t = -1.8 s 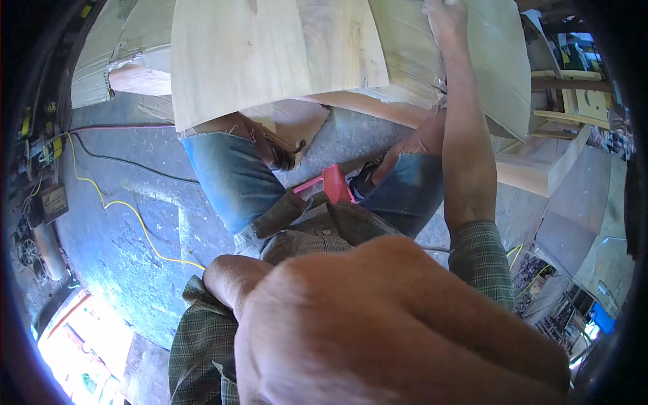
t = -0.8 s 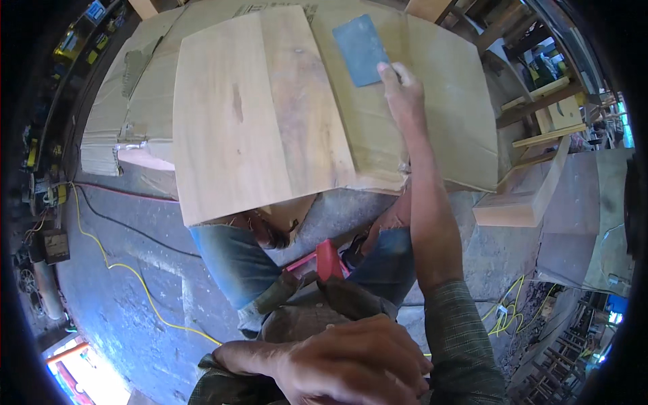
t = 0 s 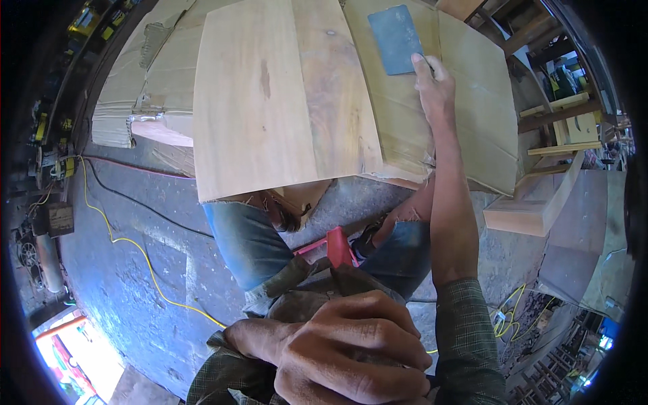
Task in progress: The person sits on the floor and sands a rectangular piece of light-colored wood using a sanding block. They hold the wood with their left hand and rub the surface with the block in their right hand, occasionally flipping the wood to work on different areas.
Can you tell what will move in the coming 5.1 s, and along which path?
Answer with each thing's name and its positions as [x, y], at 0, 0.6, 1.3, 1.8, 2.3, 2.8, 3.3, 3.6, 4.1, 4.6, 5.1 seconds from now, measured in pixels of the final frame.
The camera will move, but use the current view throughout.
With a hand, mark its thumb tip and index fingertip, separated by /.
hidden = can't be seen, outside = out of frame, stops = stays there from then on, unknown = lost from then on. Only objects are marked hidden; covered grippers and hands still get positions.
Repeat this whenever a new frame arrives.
light rectangular wooden board: [281, 81] [281, 81] [306, 81] [294, 90] [291, 92] [288, 97] [297, 85] [299, 87] [303, 94] [303, 84] [301, 83]
blue-gray sandpaper piece: [396, 39] outside [376, 27] outside outside [356, 27] [265, 118] [267, 94] [274, 79] [283, 84] [326, 67]
left hand: outside [222, 260]/[241, 244] [220, 56]/[208, 41] [213, 56]/[201, 43] [208, 56]/[199, 43] [206, 52]/[201, 42] [209, 51]/[200, 39] [209, 50]/[202, 40] [206, 50]/[201, 40] [210, 48]/[206, 36] [204, 50]/[201, 40]
right hand: [413, 56]/[414, 68] [455, 24]/[437, 32] [399, 33]/[405, 35] outside outside [368, 34]/[388, 20] [274, 138]/[257, 112] [266, 106]/[265, 83] [270, 100]/[274, 79] [277, 92]/[277, 68] [314, 75]/[326, 40]

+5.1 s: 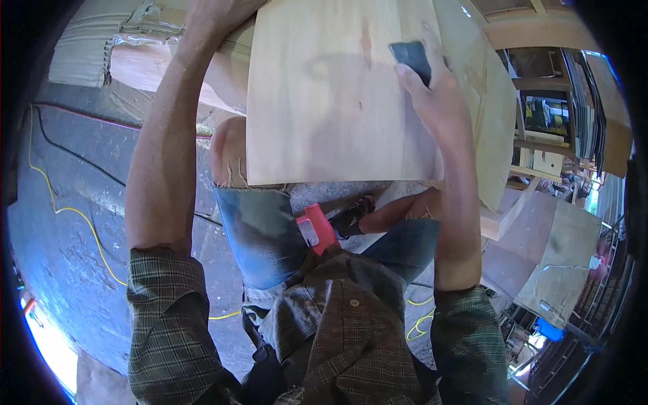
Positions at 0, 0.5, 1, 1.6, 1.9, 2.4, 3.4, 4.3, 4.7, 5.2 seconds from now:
light rectangular wooden board: [350, 56] [349, 59] [322, 38] [347, 57] [350, 58] [348, 59] [351, 61] [347, 59] [359, 60] [357, 61]
blue-gray sandpaper piece: [413, 63] [486, 116] [424, 105] outside [421, 22] [427, 43] outside [412, 167] [411, 149] [409, 126]
right hand: [402, 66]/[421, 36] [470, 111]/[484, 101] [401, 131]/[408, 103] outside [413, 53]/[410, 31] [435, 33]/[437, 31] outside [412, 176]/[401, 138] outside [407, 32]/[399, 17]

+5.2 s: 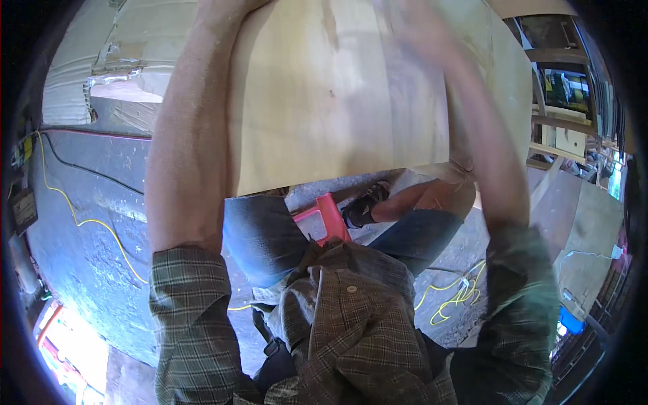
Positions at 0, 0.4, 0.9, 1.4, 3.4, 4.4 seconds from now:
light rectangular wooden board: [334, 46] [325, 34] [332, 30] [328, 30] [331, 31] [298, 28]
blue-gray sandpaper piece: [390, 113] [385, 92] outside [348, 50] [364, 241] [373, 74]
left hand: outside outside outside outside outside [243, 110]/[212, 67]
right hand: [379, 5]/outside [378, 115]/[360, 73] outside [357, 81]/[331, 53] [387, 242]/[369, 219] [377, 93]/[349, 56]

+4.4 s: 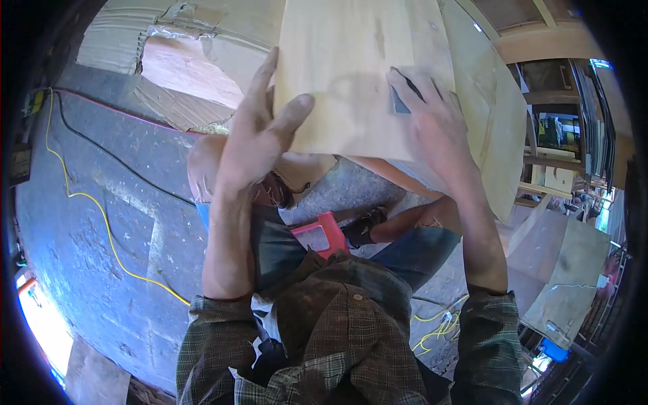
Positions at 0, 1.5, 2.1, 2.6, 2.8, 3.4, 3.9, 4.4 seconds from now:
light rectangular wooden board: [369, 46] [352, 48] [367, 43] [365, 46] [357, 52] [358, 51] [359, 48] [365, 47]
blue-gray sandpaper piece: [410, 96] [402, 96] [402, 50] [385, 41] [389, 84] [381, 60] [382, 36] [377, 21]
left hand: [311, 97]/[280, 56] [283, 100]/[260, 57] [285, 94]/[265, 53] [285, 91]/[263, 51] [284, 93]/[261, 54] [284, 92]/[259, 52] [282, 94]/[261, 53] [287, 91]/[263, 50]
right hand: [410, 112]/[395, 78] [377, 98]/[360, 71] [375, 58]/[358, 29] [368, 61]/[366, 17] [372, 87]/[370, 41] [368, 71]/[362, 38] [371, 51]/[359, 19] [372, 36]/[358, 3]

